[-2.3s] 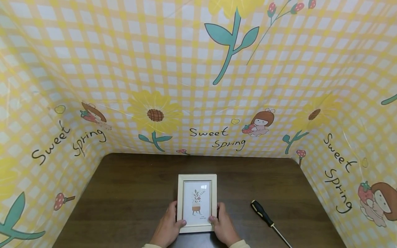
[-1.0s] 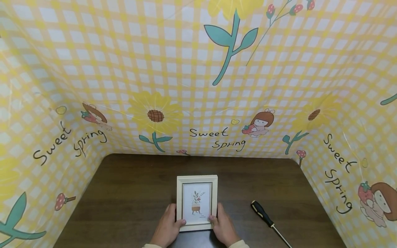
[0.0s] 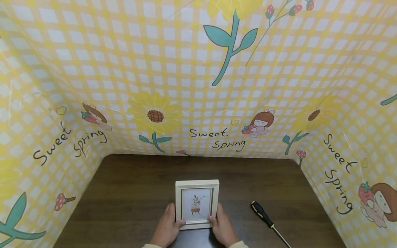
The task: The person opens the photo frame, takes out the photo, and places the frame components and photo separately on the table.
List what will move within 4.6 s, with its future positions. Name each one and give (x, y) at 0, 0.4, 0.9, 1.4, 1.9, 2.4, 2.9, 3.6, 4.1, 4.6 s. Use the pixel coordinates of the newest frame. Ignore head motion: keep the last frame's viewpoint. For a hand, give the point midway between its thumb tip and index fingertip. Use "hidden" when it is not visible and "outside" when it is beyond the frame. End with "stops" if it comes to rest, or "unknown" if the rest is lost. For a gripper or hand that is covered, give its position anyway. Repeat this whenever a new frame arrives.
left hand: (175, 213) (176, 212) (177, 212) (177, 212) (177, 213) (176, 212) (176, 210) (175, 206) (174, 204) (175, 203)
right hand: (204, 211) (204, 211) (203, 211) (203, 212) (203, 215) (203, 214) (201, 215) (198, 218) (196, 221) (195, 223)

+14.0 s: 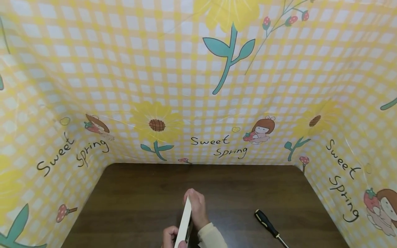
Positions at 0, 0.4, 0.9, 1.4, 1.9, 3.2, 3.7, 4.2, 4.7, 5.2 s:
right hand: (181, 195) (183, 196) (185, 196) (188, 196) (190, 197) (194, 197) stops

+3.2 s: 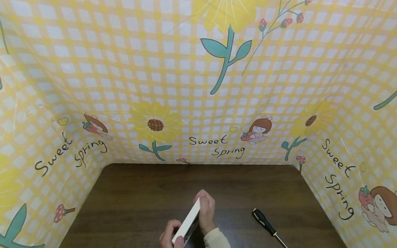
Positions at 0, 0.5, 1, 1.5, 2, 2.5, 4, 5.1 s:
right hand: (192, 196) (193, 196) (195, 197) (195, 197) (194, 198) (194, 198) (198, 204) (196, 219)

